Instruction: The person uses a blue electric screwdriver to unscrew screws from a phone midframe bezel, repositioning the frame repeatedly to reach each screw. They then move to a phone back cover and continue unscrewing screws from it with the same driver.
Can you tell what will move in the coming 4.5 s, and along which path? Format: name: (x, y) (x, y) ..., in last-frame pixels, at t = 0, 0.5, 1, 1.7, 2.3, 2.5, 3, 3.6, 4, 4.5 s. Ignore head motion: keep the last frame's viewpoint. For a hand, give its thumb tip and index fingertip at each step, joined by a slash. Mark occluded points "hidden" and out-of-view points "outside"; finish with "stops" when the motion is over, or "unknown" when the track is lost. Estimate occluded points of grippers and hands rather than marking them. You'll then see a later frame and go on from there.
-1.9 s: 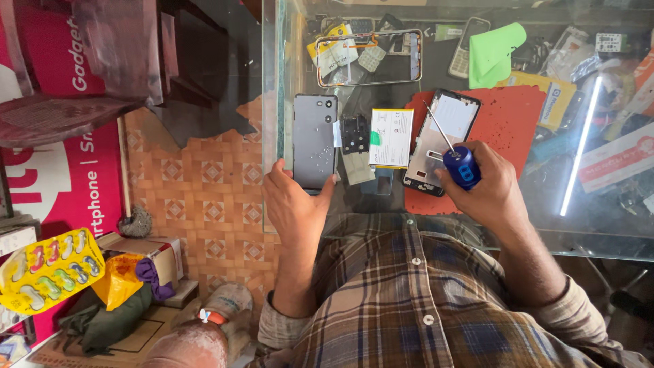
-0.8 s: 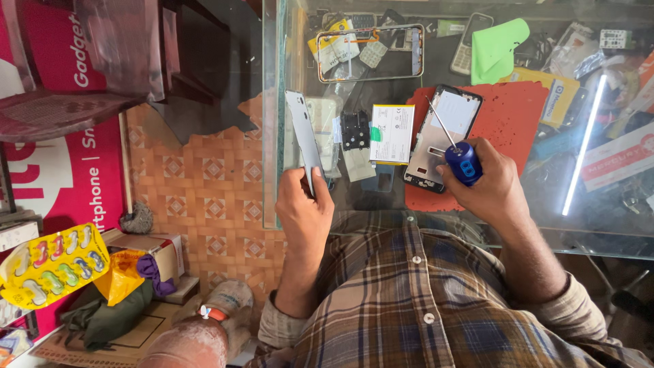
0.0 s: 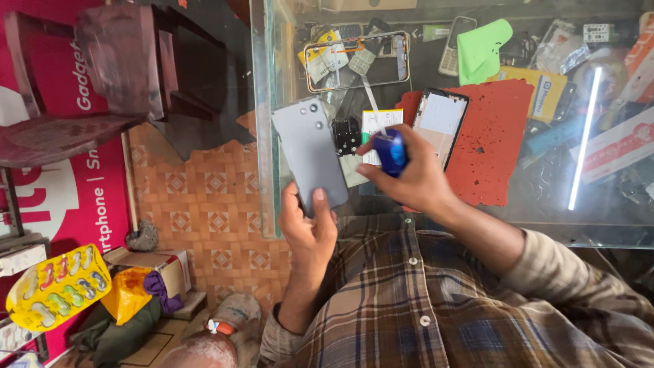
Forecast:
gray phone back cover: (311, 155) (284, 163) (316, 188) (375, 146) (392, 159) (395, 160) (395, 162) (395, 163) (398, 166) (398, 168)
blue electric screwdriver: (389, 149) (354, 149) (427, 129) (438, 208) (469, 245) (465, 245) stops
left hand: (321, 191)/(312, 180) (289, 194)/(282, 185) (289, 204)/(292, 199) (391, 164)/(385, 143) (391, 179)/(388, 154) (394, 180)/(390, 159) (392, 181)/(390, 160) (391, 183)/(390, 162) stops
right hand: (362, 168)/(376, 142) (349, 162)/(355, 134) (392, 148)/(404, 125) (426, 210)/(423, 187) (467, 263)/(469, 214) (465, 263)/(469, 216) (465, 267)/(466, 220) stops

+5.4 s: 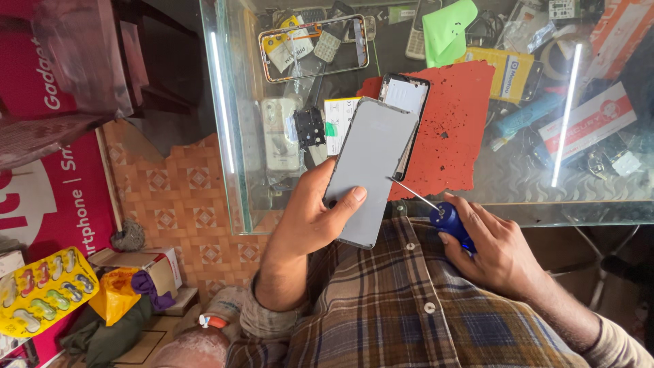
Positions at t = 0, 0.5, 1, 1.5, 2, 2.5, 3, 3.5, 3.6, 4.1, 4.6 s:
gray phone back cover: (369, 172) (371, 171) (370, 173) (371, 175) (364, 151) (346, 139) (331, 122) (348, 144) (351, 146) (358, 156) (372, 171)
blue electric screwdriver: (450, 221) (449, 222) (451, 213) (451, 211) (450, 214) (445, 221) (453, 212) (476, 195) (474, 199) (461, 194) (462, 196)
left hand: (362, 189)/(362, 172) (366, 190)/(368, 165) (366, 190)/(366, 153) (365, 193)/(368, 161) (365, 171)/(365, 139) (355, 166)/(355, 124) (340, 155)/(352, 103) (362, 143)/(359, 107) (366, 145)/(369, 108) (371, 139)/(366, 123) (383, 154)/(380, 132)
right hand: (445, 237)/(452, 191) (446, 235)/(452, 189) (447, 226)/(456, 183) (447, 226)/(456, 182) (449, 227)/(452, 180) (448, 232)/(444, 188) (455, 228)/(452, 187) (473, 206)/(463, 169) (483, 196)/(454, 170) (468, 208)/(465, 164) (465, 208)/(463, 165)

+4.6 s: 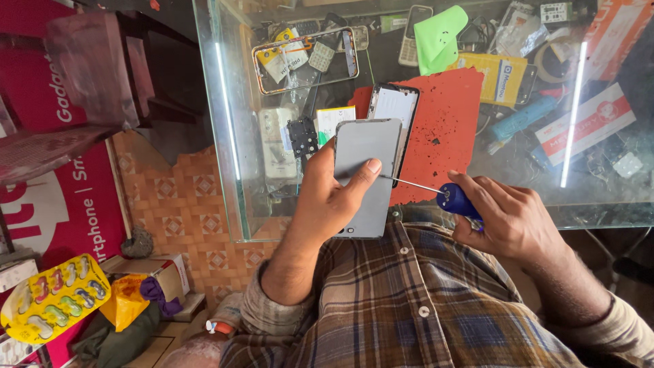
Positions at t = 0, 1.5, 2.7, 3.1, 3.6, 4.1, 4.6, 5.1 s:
gray phone back cover: (365, 178) (364, 183) (365, 189) (365, 190) (365, 192) stops
left hand: (375, 162)/(372, 140) (374, 166)/(374, 151) (375, 172)/(375, 155) (376, 172)/(376, 157) (376, 173)/(379, 156) (377, 176)/(381, 164) (378, 178)/(384, 167) (378, 180)/(385, 169)
right hand: (461, 213)/(456, 170) (462, 220)/(455, 174) (462, 216)/(457, 169) (463, 214)/(457, 167) (460, 211)/(461, 164) stops

